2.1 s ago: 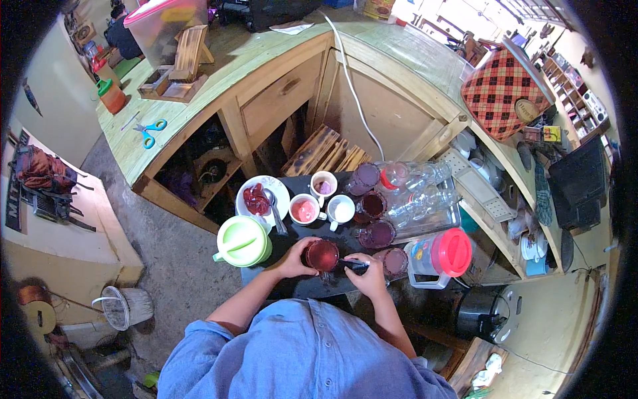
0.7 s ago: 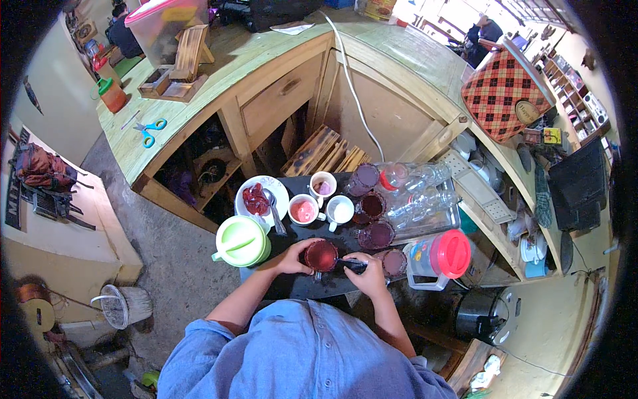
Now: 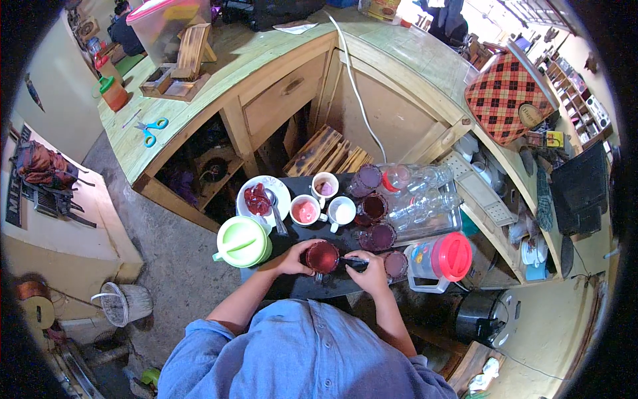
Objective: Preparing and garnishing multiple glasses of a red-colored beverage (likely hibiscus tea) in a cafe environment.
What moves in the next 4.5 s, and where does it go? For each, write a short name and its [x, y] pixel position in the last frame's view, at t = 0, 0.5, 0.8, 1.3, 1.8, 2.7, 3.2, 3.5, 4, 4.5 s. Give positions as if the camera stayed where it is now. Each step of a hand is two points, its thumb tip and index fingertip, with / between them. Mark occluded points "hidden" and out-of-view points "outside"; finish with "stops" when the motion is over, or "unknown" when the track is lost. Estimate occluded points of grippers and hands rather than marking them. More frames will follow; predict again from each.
black piping bag: [355, 262] [360, 264] [356, 264] [355, 266] [356, 268] [357, 273] [358, 273] [359, 271] [361, 271] [370, 267]
left hand: [313, 275]/[325, 241] [318, 275]/[325, 240] [309, 276]/[330, 245] [311, 277]/[332, 246] [315, 276]/[329, 242] [308, 275]/[330, 250] [308, 276]/[331, 250] [309, 276]/[331, 252] [310, 276]/[330, 247] [305, 292]/[303, 278]

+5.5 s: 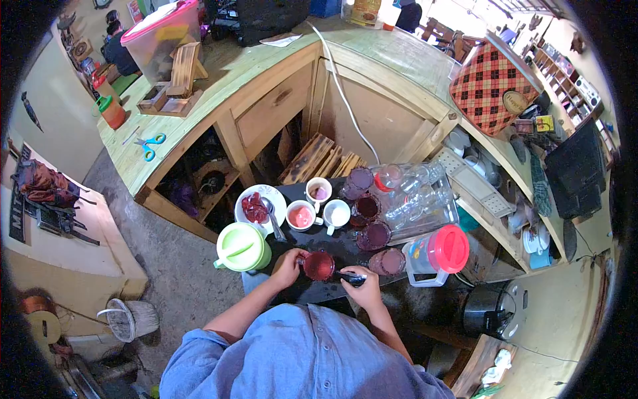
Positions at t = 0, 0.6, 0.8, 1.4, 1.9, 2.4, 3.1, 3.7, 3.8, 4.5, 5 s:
glass mug of red drink: [318, 265] [318, 264] [319, 265] [331, 264] [330, 266] [330, 267] [331, 267] [344, 266] [344, 266] [348, 266] [341, 276]
black piping bag: [351, 278] [366, 278] [374, 277] [372, 283] [353, 293] [353, 291] [349, 293] [372, 319] [374, 321] [383, 292] [377, 282]
left hand: [296, 262]/[306, 254] [296, 261]/[303, 252] [302, 272]/[300, 252] [317, 288]/[312, 258] [325, 283]/[325, 252] unknown
right hand: [343, 281]/[344, 271] [352, 281]/[355, 272] [360, 279]/[365, 270] [359, 284]/[364, 277] [343, 291]/[349, 283] [345, 290]/[349, 282] [344, 293]/[349, 285] [364, 315]/[371, 311] [366, 317]/[373, 314] [374, 291]/[381, 282] [368, 285]/[374, 274]

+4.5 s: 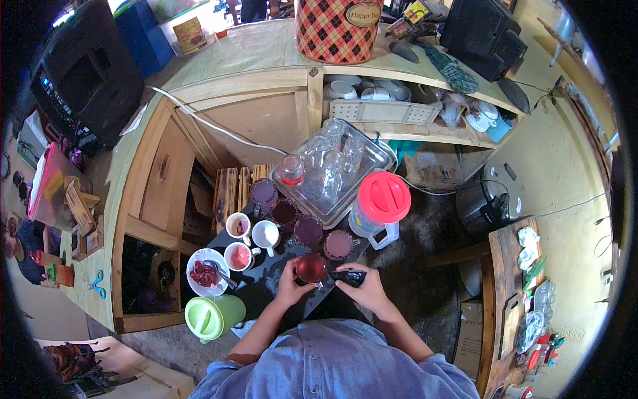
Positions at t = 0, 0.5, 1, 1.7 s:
glass mug of red drink: [311, 268] [312, 281] stops
black piping bag: [349, 276] [338, 270] [332, 271] [337, 266]
left hand: [315, 285]/[301, 258] [305, 298]/[311, 266] stops
right hand: [340, 281]/[341, 270] [332, 278]/[331, 265] [328, 277]/[326, 264] [331, 271]/[332, 256]

